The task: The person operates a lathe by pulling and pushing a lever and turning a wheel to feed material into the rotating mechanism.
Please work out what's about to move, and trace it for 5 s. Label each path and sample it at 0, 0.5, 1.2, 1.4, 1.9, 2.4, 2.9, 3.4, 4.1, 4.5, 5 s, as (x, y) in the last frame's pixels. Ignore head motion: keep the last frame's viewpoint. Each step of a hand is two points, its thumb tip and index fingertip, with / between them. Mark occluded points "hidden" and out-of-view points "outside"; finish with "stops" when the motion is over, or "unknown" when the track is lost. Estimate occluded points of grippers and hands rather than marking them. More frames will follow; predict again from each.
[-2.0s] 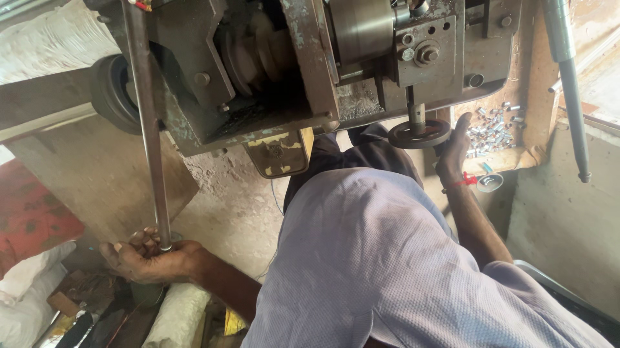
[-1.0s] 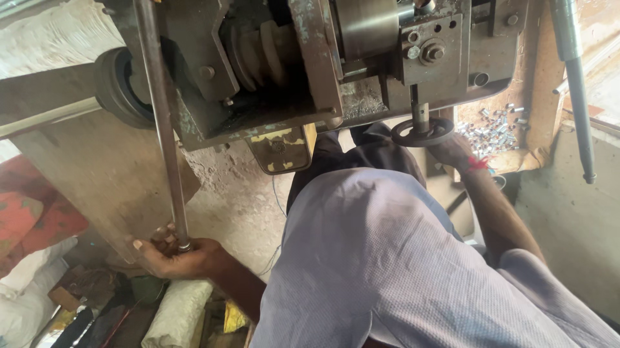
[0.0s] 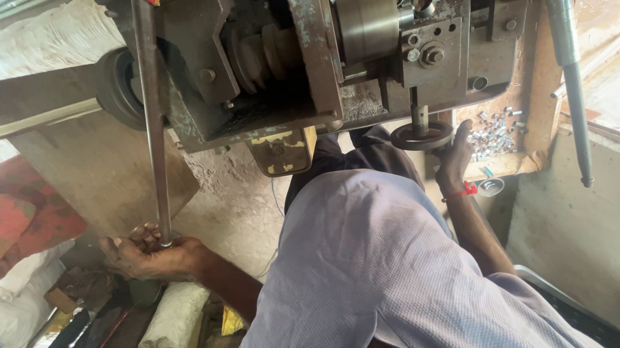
left hand: (120, 243)/(104, 235) (121, 243)/(106, 234) (120, 241)/(104, 233) (133, 244)/(114, 244) (121, 245)/(105, 237) (120, 243)/(103, 238) (123, 243)/(106, 237) (124, 243)/(108, 237) (139, 249)/(126, 248) (122, 244)/(105, 237) (121, 245)/(103, 237)
right hand: (471, 123)/(437, 126) (476, 118)/(438, 128) (431, 150)/(423, 151) (399, 145)/(394, 141) (419, 152)/(419, 136) (452, 132)/(430, 137) (476, 120)/(436, 129) (409, 145)/(407, 143) (418, 140)/(412, 133) (425, 148)/(423, 132) (460, 130)/(433, 134)

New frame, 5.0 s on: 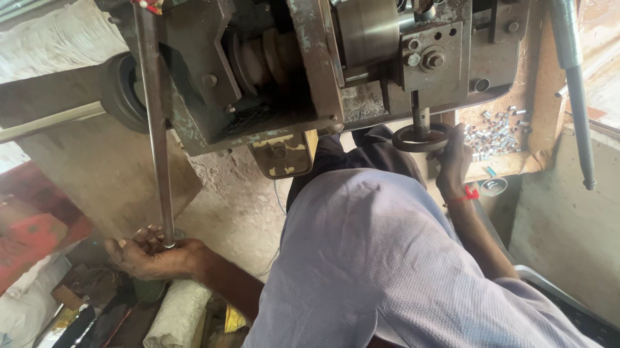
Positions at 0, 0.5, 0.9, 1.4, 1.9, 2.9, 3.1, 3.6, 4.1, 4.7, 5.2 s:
long metal lathe lever: (157, 126) (159, 126) (159, 127) (158, 126) (162, 124) (163, 126) (162, 129) (166, 131) (168, 132) (163, 128) (161, 126)
left hand: (125, 245)/(107, 238) (128, 244)/(111, 237) (128, 244)/(111, 237) (142, 244)/(117, 243) (127, 245)/(114, 234) (140, 239)/(125, 235) (131, 251)/(121, 236) (126, 242)/(116, 230) (158, 232)/(133, 242) (127, 248)/(115, 233) (128, 243)/(113, 233)
right hand: (462, 131)/(434, 135) (479, 122)/(440, 130) (414, 141)/(411, 141) (409, 149)/(401, 146) (413, 149)/(412, 143) (481, 124)/(442, 134) (481, 120)/(441, 127) (420, 133)/(417, 135) (413, 135)/(414, 130) (408, 147)/(408, 143) (479, 124)/(439, 129)

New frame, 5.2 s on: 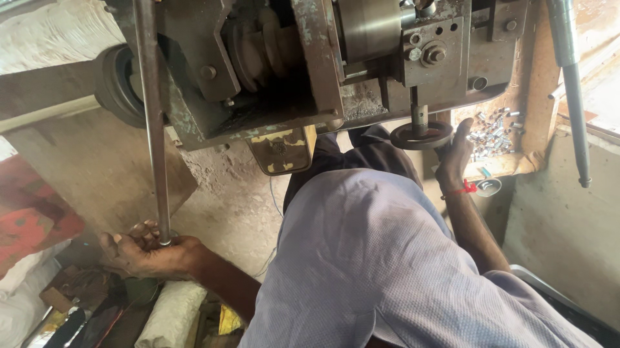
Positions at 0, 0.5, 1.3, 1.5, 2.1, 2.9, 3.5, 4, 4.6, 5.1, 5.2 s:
left hand: (120, 241)/(104, 231) (120, 242)/(106, 231) (158, 233)/(127, 246) (134, 243)/(111, 241) (119, 246)/(106, 235) (122, 243)/(107, 232) (121, 241)/(108, 231) (118, 244)/(115, 228) (120, 240)/(105, 231) stops
right hand: (473, 122)/(434, 127) (462, 122)/(431, 132) (412, 140)/(408, 131) (407, 139)/(403, 133) (423, 141)/(410, 151) (472, 118)/(435, 130) (423, 149)/(413, 152) (395, 145)/(397, 138) (439, 133)/(422, 139) (474, 121)/(437, 130) (474, 121)/(438, 131)

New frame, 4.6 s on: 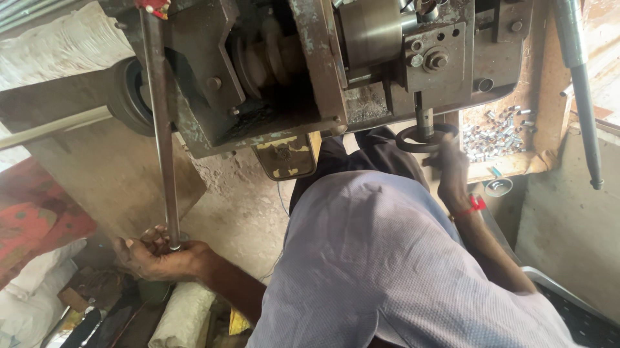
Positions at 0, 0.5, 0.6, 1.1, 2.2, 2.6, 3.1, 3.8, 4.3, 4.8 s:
left hand: (130, 245)/(115, 236) (131, 245)/(118, 234) (132, 245)/(119, 234) (131, 248)/(116, 236) (127, 249)/(116, 235) (131, 245)/(118, 233) (133, 250)/(120, 235) (132, 248)/(120, 238) (141, 248)/(131, 243) (132, 251)/(119, 236)
right hand: (445, 135)/(428, 140) (480, 122)/(443, 131) (480, 121)/(444, 132) (406, 143)/(409, 139) (427, 147)/(425, 142) (454, 134)/(433, 141) (480, 123)/(442, 131) (438, 144)/(430, 146) (412, 138)/(413, 133) (408, 153)/(405, 148)

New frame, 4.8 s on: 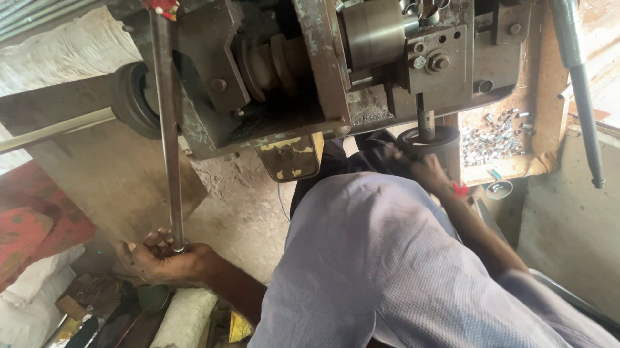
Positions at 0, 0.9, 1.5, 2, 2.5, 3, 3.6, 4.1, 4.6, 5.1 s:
left hand: (133, 250)/(120, 236) (136, 251)/(125, 235) (136, 247)/(124, 235) (145, 246)/(120, 249) (131, 248)/(120, 237) (131, 248)/(120, 235) (131, 247)/(119, 238) (130, 249)/(121, 234) (133, 253)/(125, 244) (129, 251)/(116, 243)
right hand: (407, 154)/(405, 150) (483, 123)/(445, 132) (440, 152)/(429, 156) (410, 147)/(409, 142) (415, 152)/(408, 150) (478, 127)/(442, 133) (452, 131)/(431, 139) (434, 156)/(423, 153) (402, 145)/(403, 137) (410, 150)/(404, 154)

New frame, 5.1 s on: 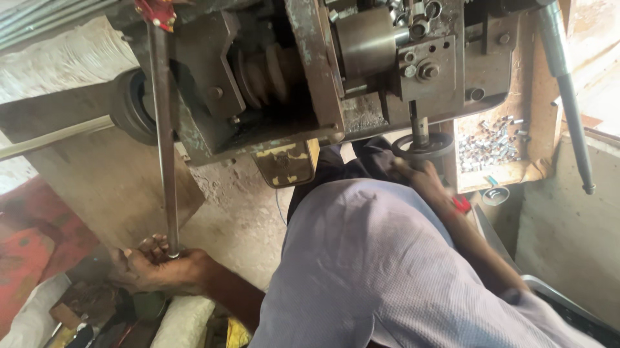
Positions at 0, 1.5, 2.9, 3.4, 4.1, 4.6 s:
left hand: (127, 255)/(114, 247) (127, 254)/(129, 240) (129, 252)/(115, 243) (131, 252)/(117, 243) (138, 258)/(139, 242) (124, 251)/(112, 244)
right hand: (407, 153)/(401, 157) (407, 161)/(403, 165) (472, 130)/(436, 137) (449, 138)/(431, 141) (405, 143)/(407, 140) (428, 155)/(424, 143)

